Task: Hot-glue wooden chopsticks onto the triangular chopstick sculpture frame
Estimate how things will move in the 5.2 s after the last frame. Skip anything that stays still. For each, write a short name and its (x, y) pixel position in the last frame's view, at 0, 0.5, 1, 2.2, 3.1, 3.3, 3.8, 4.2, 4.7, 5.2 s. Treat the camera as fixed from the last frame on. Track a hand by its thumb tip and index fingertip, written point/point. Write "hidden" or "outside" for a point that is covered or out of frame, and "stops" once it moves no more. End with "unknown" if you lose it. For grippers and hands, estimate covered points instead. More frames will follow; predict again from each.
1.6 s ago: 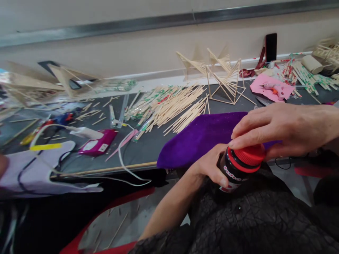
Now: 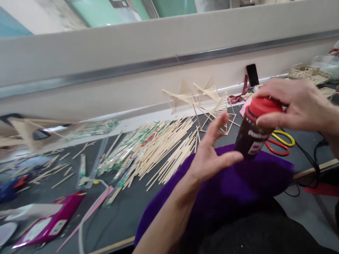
dark water bottle with red tethered cap: (255, 129) (237, 73) (231, 80) stops
triangular chopstick sculpture frame: (213, 115) (213, 115) (213, 115) (216, 115) (213, 119) (213, 120) (210, 126) (210, 126) (211, 125) (215, 124)
left hand: (240, 150)/(226, 114) (214, 137)/(203, 120) (212, 140)/(207, 124) (212, 134)/(208, 127) (197, 106)/(194, 103) (195, 106)/(194, 108) (198, 106)/(196, 109) (200, 108)/(198, 110) (195, 105)/(196, 106) (188, 105)/(193, 111)
right hand: (254, 122)/(255, 107) (232, 65)/(238, 62) (226, 74)/(229, 72) (231, 112)/(231, 113) (225, 129)/(225, 122) (223, 132)/(224, 124) (217, 140)/(216, 134) (217, 142)/(215, 138) (218, 140)/(218, 140) (226, 136)/(224, 133)

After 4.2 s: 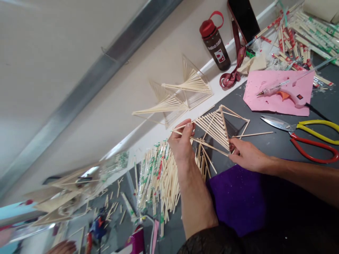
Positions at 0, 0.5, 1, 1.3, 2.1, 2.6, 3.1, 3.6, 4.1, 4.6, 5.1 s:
triangular chopstick sculpture frame: (215, 129) (215, 129) (219, 126) (219, 124) (219, 124) (219, 123) (219, 123) (219, 124) (219, 123) (219, 121) (220, 119)
left hand: (191, 123)/(189, 121) (180, 130)/(183, 122) (170, 134)/(184, 129) (191, 136)/(187, 128) (196, 131)/(195, 128) (196, 130)/(194, 127) (195, 130)/(194, 127) (196, 130)/(192, 125) (196, 131)/(194, 127) stops
right hand: (231, 156)/(227, 150) (231, 153)/(231, 153) (239, 143)/(236, 141) (240, 143)/(235, 140) (239, 144)/(236, 141) (240, 144)/(236, 142) (239, 144)/(236, 142) (240, 145)/(237, 143) (241, 144)/(239, 143) (244, 140)/(245, 144) (254, 129)/(255, 133)

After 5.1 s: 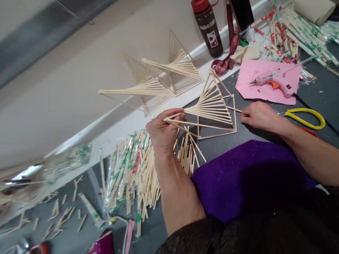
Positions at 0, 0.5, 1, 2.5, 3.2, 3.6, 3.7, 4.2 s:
triangular chopstick sculpture frame: (210, 107) (210, 107) (210, 108) (202, 105) (210, 111) (209, 112) (208, 111) (217, 109)
single wooden chopstick: (238, 111) (238, 111) (238, 111) (238, 111) (238, 111) (245, 126) (247, 114) (255, 110)
left hand: (185, 113)/(182, 110) (185, 113)/(182, 110) (183, 114)/(181, 109) (185, 122)/(185, 121) (185, 119)/(188, 116) (182, 118)/(186, 115) (182, 117)/(185, 114) (192, 124)/(195, 124)
right hand: (244, 118)/(245, 121) (257, 78)/(253, 81) (240, 105)/(238, 110) (231, 127)/(229, 128) (242, 119)/(241, 119) (251, 122)/(251, 124) (254, 116)/(254, 118) (256, 109)/(255, 109)

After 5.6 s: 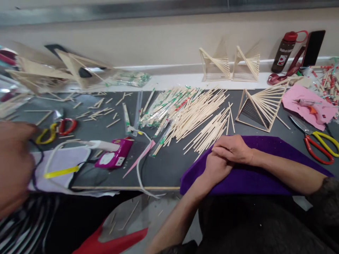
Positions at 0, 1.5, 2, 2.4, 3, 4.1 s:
single wooden chopstick: (228, 121) (228, 121) (228, 121) (228, 121) (227, 118) (222, 103)
bunch of unwrapped wooden chopsticks: (209, 133) (209, 133) (214, 126) (204, 118) (193, 122) (193, 122)
right hand: (214, 150)/(215, 153) (216, 160)/(217, 160) (218, 158)/(219, 156) (216, 157)/(216, 157) (216, 157)/(215, 156) (232, 118)/(228, 115)

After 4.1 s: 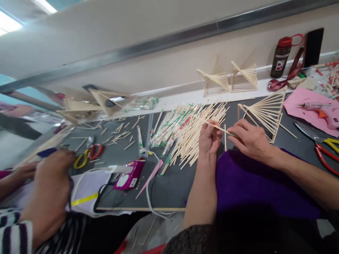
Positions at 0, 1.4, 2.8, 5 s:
triangular chopstick sculpture frame: (265, 114) (265, 114) (257, 114) (254, 114)
single wooden chopstick: (215, 126) (268, 95) (256, 120) (249, 123)
left hand: (213, 123)/(213, 125) (225, 96)/(221, 87) (238, 113)/(235, 106) unknown
right hand: (229, 137)/(226, 133) (283, 119)/(278, 123) (269, 134)/(265, 136) (273, 139)/(267, 141)

